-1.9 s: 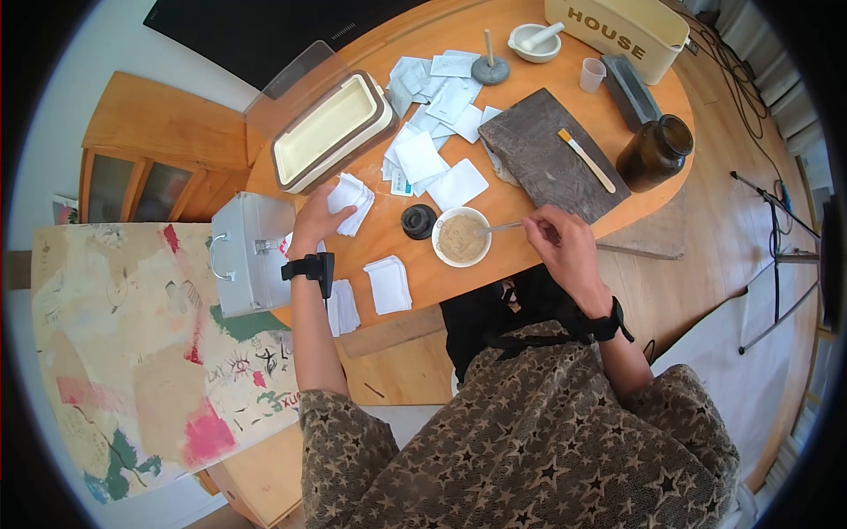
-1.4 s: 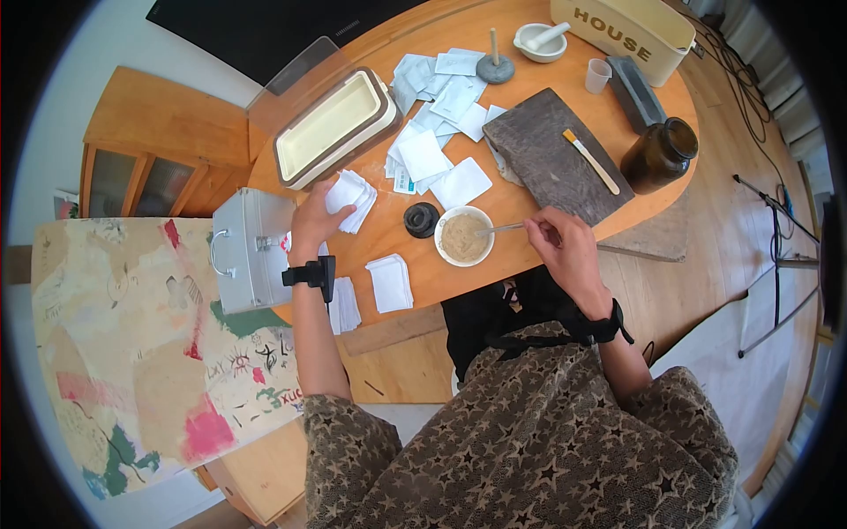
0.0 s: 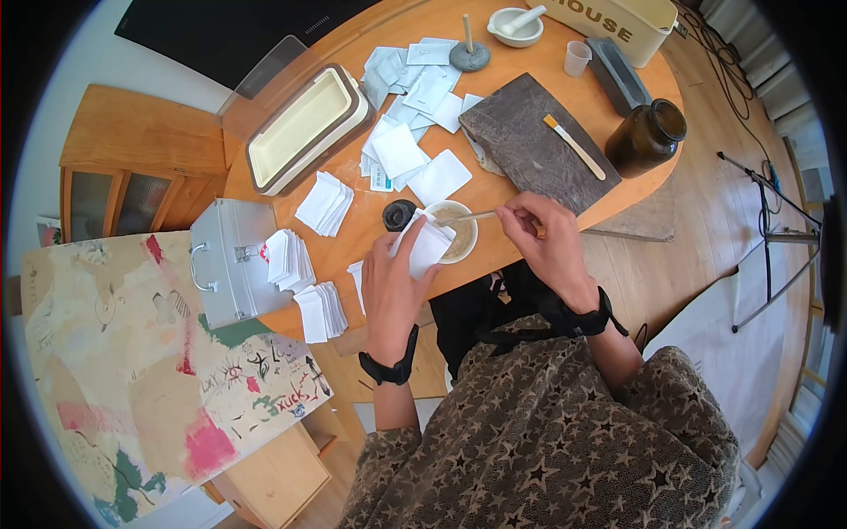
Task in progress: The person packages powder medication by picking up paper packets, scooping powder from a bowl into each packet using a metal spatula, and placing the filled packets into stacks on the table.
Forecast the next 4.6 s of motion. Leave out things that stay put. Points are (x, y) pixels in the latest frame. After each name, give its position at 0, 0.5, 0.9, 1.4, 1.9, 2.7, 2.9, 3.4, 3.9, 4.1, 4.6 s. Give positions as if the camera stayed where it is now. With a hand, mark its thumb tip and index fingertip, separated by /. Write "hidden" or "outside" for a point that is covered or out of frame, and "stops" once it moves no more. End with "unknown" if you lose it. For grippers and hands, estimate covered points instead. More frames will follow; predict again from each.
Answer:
white paper packet: (426, 243) (430, 241) (431, 238) (436, 234) (430, 236) (358, 286) (363, 282) stops
left hand: (436, 271)/(423, 222) (436, 272)/(422, 221) (438, 267)/(404, 214) (442, 263)/(413, 210) (439, 262)/(406, 213) (381, 291)/(345, 287) (387, 291)/(352, 291) (395, 294)/(359, 290) stops

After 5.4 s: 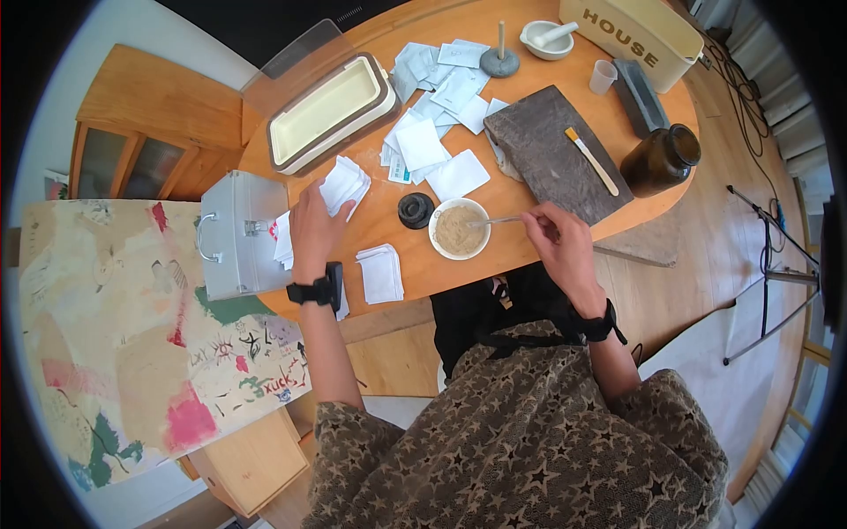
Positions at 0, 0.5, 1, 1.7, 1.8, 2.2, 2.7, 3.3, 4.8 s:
white paper packet: (341, 185) (343, 182) (341, 183) (389, 217) (403, 230) (428, 245) (441, 244) (443, 242) (371, 284)
left hand: (348, 203)/(318, 180) (352, 196)/(324, 169) (349, 195)/(323, 168) (403, 238)/(374, 201) (417, 252)/(388, 214) (438, 270)/(411, 229) (446, 274)/(423, 229) (453, 270)/(424, 221) (388, 296)/(352, 282)

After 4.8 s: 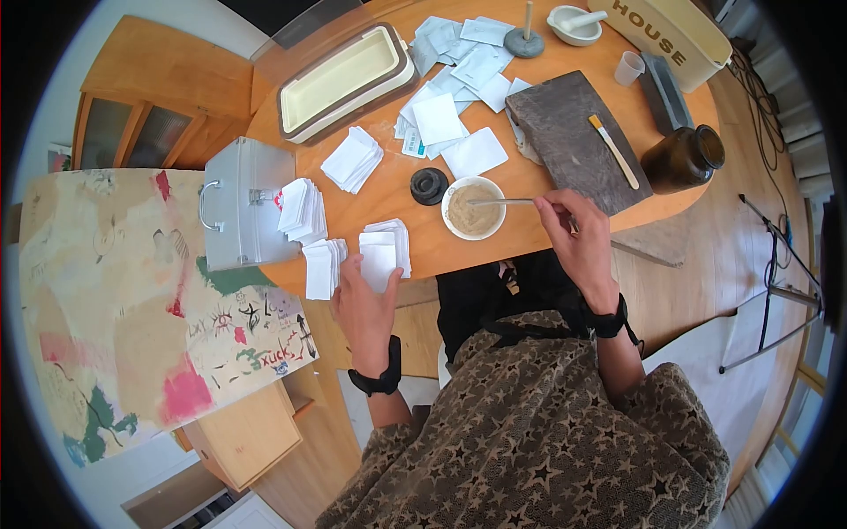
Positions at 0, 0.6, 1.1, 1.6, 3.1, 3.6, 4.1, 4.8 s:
metal spatula: (506, 201) (505, 203) (507, 202) (506, 204) (524, 206) (523, 206) (521, 203) (511, 202)
white paper packet: (377, 259) (384, 245) (392, 240) (392, 238) (405, 252) stops
white paper packet: (349, 159) (349, 159) (349, 159) (349, 159) (354, 154) (351, 154) (397, 188) (453, 219)
left hand: (395, 273)/(358, 257) (404, 259)/(373, 254) (403, 260)/(371, 251) (406, 261)/(373, 252) (360, 167)/(338, 140) (356, 168)/(333, 141) (403, 212)/(377, 171) (456, 250)/(433, 203)

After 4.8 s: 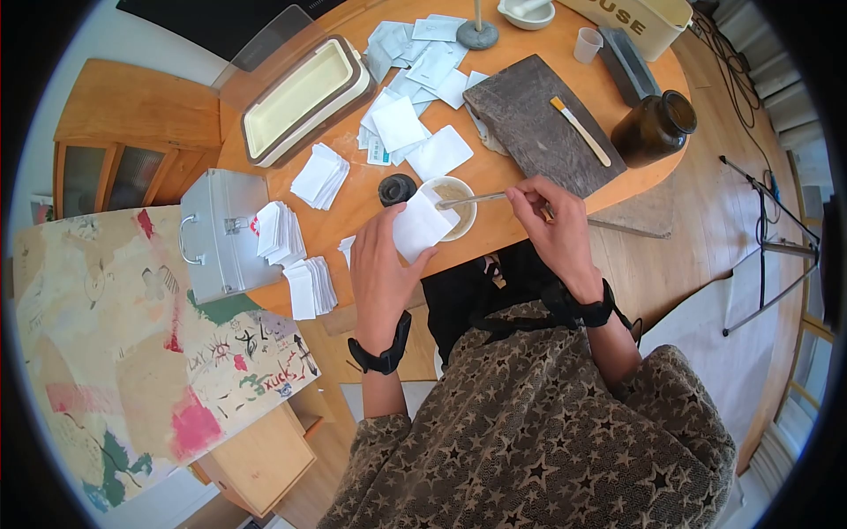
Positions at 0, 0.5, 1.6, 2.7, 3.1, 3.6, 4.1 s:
white paper packet: (422, 224) (422, 223) (422, 217) (361, 262) stops
left hand: (429, 253)/(400, 209) (431, 249)/(398, 204) (436, 245)/(401, 200) (367, 268)/(335, 250) (333, 263)/(337, 266) (332, 255)/(339, 273) (347, 253)/(346, 272)

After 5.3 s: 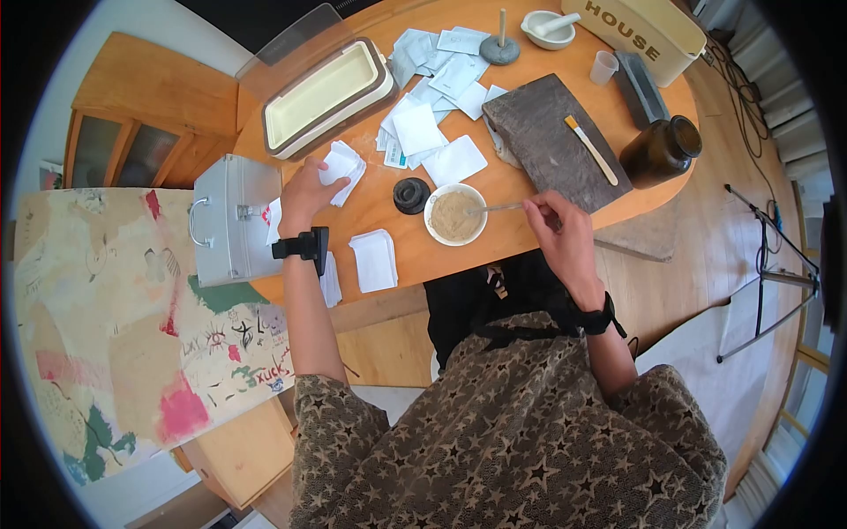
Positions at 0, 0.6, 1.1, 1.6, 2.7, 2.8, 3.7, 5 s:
metal spatula: (499, 208) (499, 207) (497, 206) (485, 205) stops
white paper packet: (340, 168) (339, 168) (357, 177) (426, 220) (442, 211) (446, 208) (380, 244) (372, 253)
left hand: (345, 182)/(322, 169) (344, 179)/(318, 164) (368, 195)/(338, 171) (430, 245)/(404, 201) (445, 240)/(420, 194) (448, 238)/(421, 191) (390, 258)/(352, 224) (388, 263)/(347, 244)
right hand: (527, 205)/(534, 210) (526, 205)/(534, 211) (526, 207)/(534, 210) (518, 205)/(526, 210) (513, 207)/(519, 208) (508, 214)/(514, 212) (517, 203)/(525, 208) (512, 207)/(521, 210)

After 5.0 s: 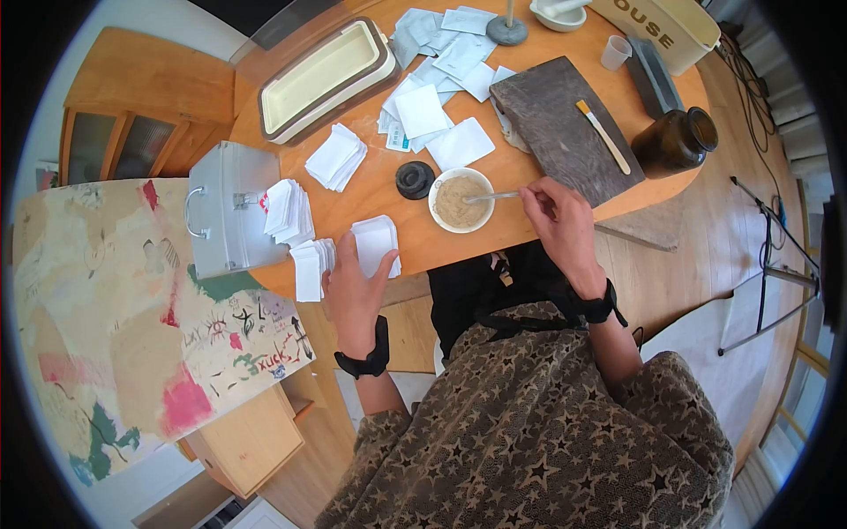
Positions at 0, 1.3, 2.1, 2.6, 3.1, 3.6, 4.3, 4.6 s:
white paper packet: (375, 246) (353, 255) (353, 255) (353, 255) (353, 255) (353, 255) (353, 255) hidden
white paper packet: (333, 156) (360, 159) (432, 212) (438, 212) (438, 207) (432, 213) (360, 252) (373, 249)
left hand: (391, 251)/(347, 232) (369, 186)/(336, 148) (431, 244)/(406, 193) (438, 244)/(411, 193) (449, 238)/(417, 191) (439, 242)/(406, 194) (382, 264)/(332, 238) (391, 262)/(338, 240)

